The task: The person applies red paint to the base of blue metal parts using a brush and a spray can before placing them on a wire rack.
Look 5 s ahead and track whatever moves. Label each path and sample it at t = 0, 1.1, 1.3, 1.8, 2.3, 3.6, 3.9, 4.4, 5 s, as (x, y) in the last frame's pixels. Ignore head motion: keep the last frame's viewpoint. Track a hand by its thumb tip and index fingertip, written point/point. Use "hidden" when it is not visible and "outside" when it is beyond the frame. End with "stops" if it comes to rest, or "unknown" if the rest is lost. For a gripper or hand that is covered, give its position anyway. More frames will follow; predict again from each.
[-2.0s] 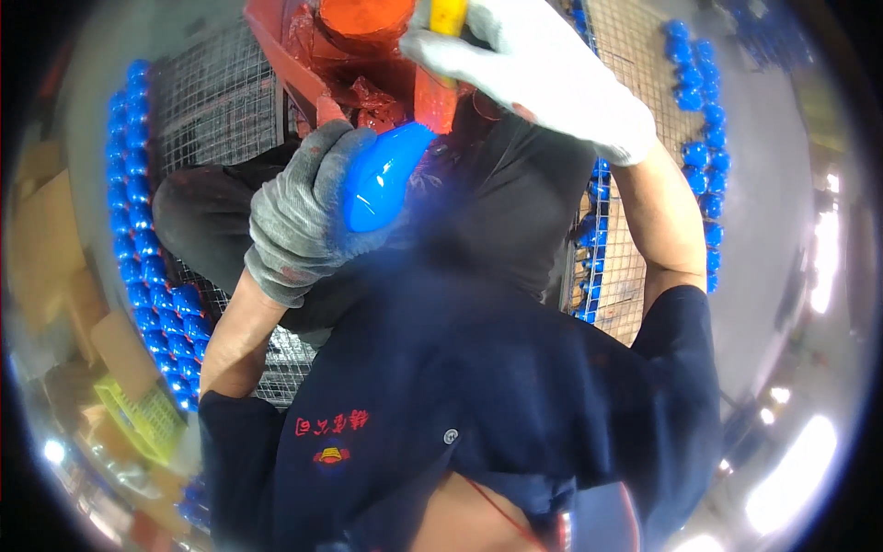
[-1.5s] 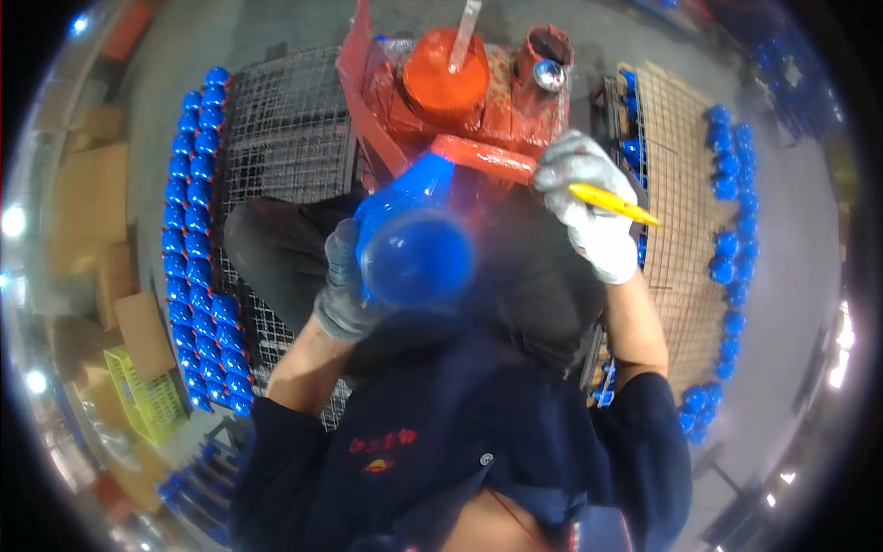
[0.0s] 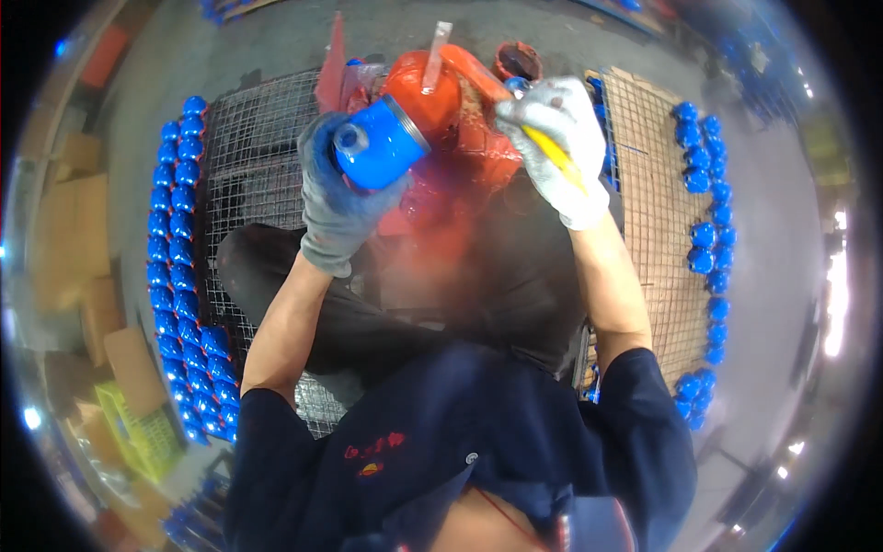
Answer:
yellow-handled paintbrush: (521, 121) (520, 242) (517, 228) (622, 162) (489, 146) (559, 102) (557, 114) (540, 91) (694, 226)
blue metal valve body: (378, 144) (409, 188) (389, 185) (383, 202) (448, 241) (180, 185) (211, 263) (219, 315) hidden
left hand: (404, 170)/(350, 115) (423, 216)/(385, 144) (327, 166)/(400, 141) (345, 162)/(376, 143) (455, 272)/(455, 201) (169, 190)/(207, 138) (203, 258)/(207, 252) (228, 306)/(201, 310) (214, 275)/(183, 267)
right hand: (498, 127)/(504, 104) (484, 245)/(502, 228) (493, 245)/(503, 232) (618, 147)/(591, 133) (466, 134)/(478, 136) (556, 106)/(559, 108) (538, 104)/(535, 104) (534, 99)/(545, 90) (674, 223)/(674, 208)

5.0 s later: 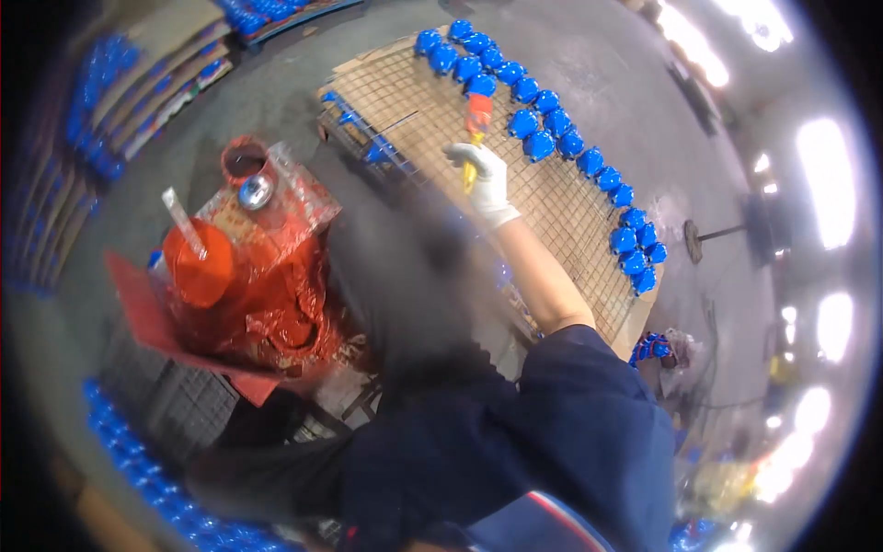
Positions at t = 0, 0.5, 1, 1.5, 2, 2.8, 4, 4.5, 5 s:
yellow-handled paintbrush: (475, 142) (512, 158) (512, 137) (246, 244) (224, 333) (268, 348) (246, 276) (185, 290) (205, 327)
blue metal valve body: (538, 145) (529, 143) (454, 167) (270, 424) (285, 442) (252, 458) (114, 441) (205, 405) (252, 414)
left hand: (219, 505)/(197, 519) (179, 495)/(155, 501) (194, 346)/(178, 320) (256, 452)/(269, 363) (305, 427)/(259, 414) (240, 475)/(253, 404) (123, 445)/(113, 392) (245, 376)/(190, 384) (275, 390)/(234, 390)
right hand: (454, 159)/(442, 149) (512, 167)/(510, 165) (483, 176)/(492, 164) (267, 236)/(231, 228) (220, 367)/(223, 334) (275, 366)/(262, 360) (250, 277)/(239, 283) (180, 323)/(168, 305) (191, 353)/(203, 328)

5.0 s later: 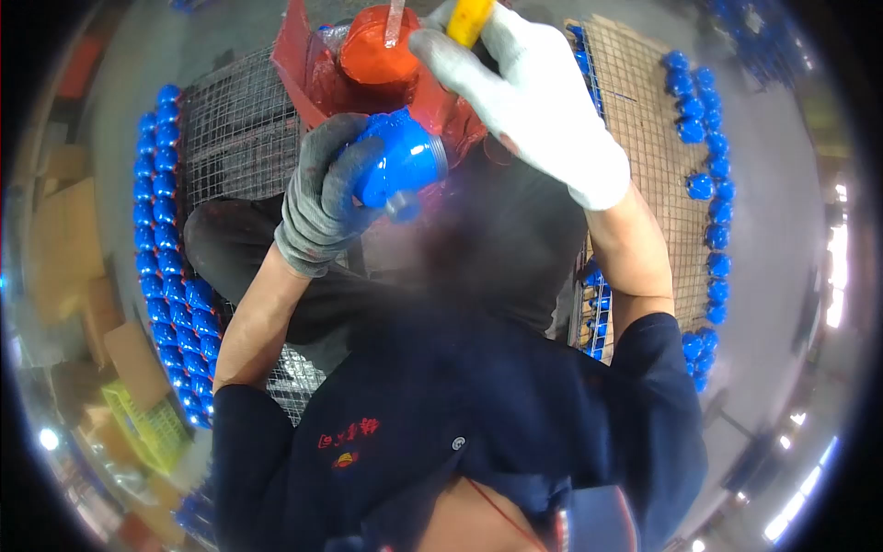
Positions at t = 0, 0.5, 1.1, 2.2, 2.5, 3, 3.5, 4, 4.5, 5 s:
yellow-handled paintbrush: (453, 48) (446, 161) (493, 103) (472, 97) (464, 90) (463, 118) (513, 72) (539, 46) (487, 45) (548, 11)
blue metal valve body: (400, 161) (340, 130) (285, 131) (342, 171) (312, 134) (350, 130) (331, 103) (142, 186) (194, 265) hidden
left hand: (395, 182)/(377, 138) (334, 139)/(335, 94) (255, 110)/(331, 99) (285, 140)/(351, 120) (291, 119)/(355, 96) (323, 125)/(335, 98) (286, 92)/(338, 78) (151, 176)/(168, 152) (210, 257)/(187, 269) (213, 230)/(184, 227)
right hand: (420, 48)/(436, 52) (413, 176)/(417, 147) (490, 127)/(484, 110) (455, 106)/(454, 93) (445, 106)/(447, 92) (437, 118)/(436, 116) (528, 59)/(511, 65) (525, 49)/(529, 32) (481, 46)/(492, 40) (531, 12)/(529, 4)

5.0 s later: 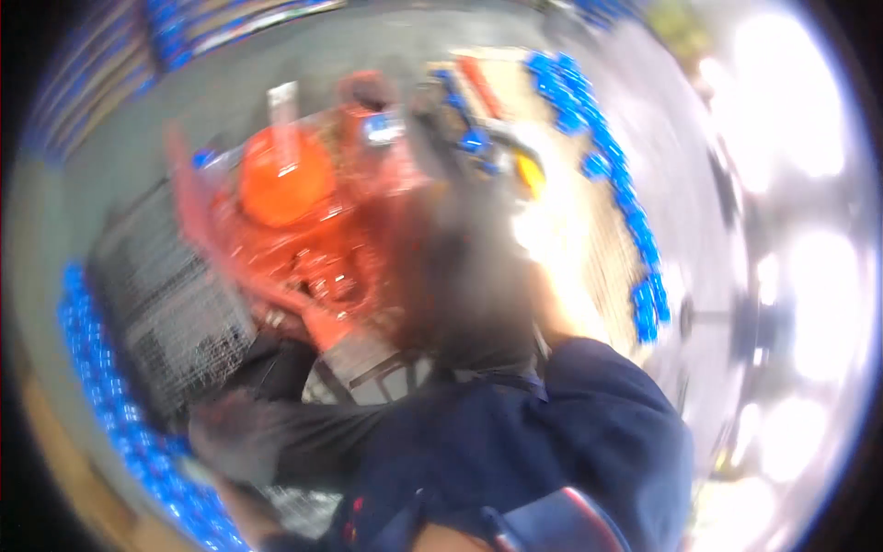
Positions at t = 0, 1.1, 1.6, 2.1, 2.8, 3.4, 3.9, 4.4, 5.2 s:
yellow-handled paintbrush: (505, 135) (620, 178) (490, 172) (455, 263) (505, 312) (445, 226) (360, 200) (393, 213) (468, 252)
blue metal valve body: (595, 167) (548, 185) (414, 293) (386, 350) (371, 357) (317, 358) (187, 262) (245, 235) (362, 298)
left hand: (177, 390)/(146, 395) (179, 262)/(152, 235) (384, 374)/(448, 281) (400, 380)/(388, 361) (417, 419)/(358, 345) (350, 409)/(405, 376) (137, 339)/(173, 231) (291, 281)/(223, 243) (397, 339)/(385, 320)
right hand: (493, 144)/(481, 124) (593, 186)/(606, 184) (521, 182)/(467, 153) (450, 282)/(442, 255) (483, 332)/(482, 320) (437, 240)/(438, 232) (363, 200)/(350, 200) (386, 216)/(378, 214) (458, 261)/(449, 235)

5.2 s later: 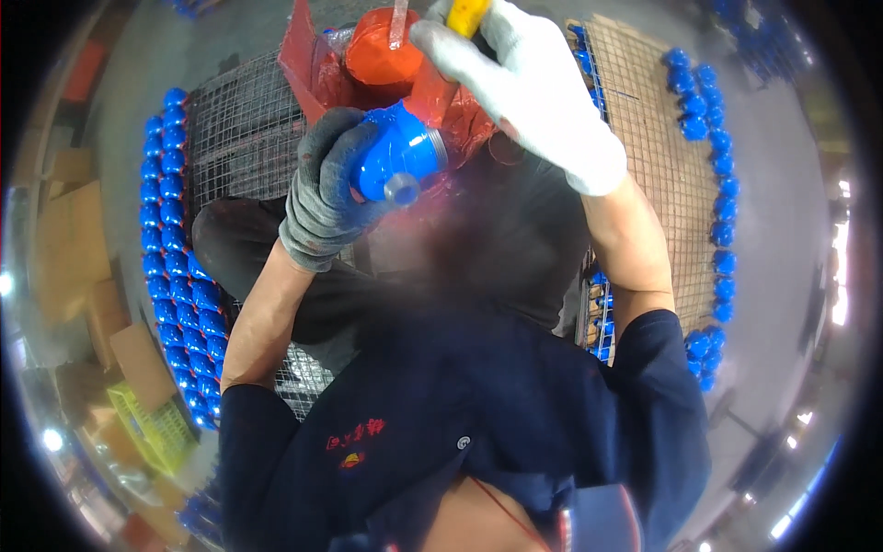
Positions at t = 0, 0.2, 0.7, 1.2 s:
yellow-handled paintbrush: (450, 48) (465, 81) (458, 151) (535, 94)
blue metal valve body: (399, 156) (375, 138) (324, 125) (317, 142)
left hand: (404, 184)/(374, 124) (404, 177)/(345, 108) (258, 117)/(337, 85) (268, 106)/(328, 94)
right hand: (424, 38)/(439, 39) (418, 95)/(429, 74) (444, 174)/(438, 151) (523, 115)/(519, 85)

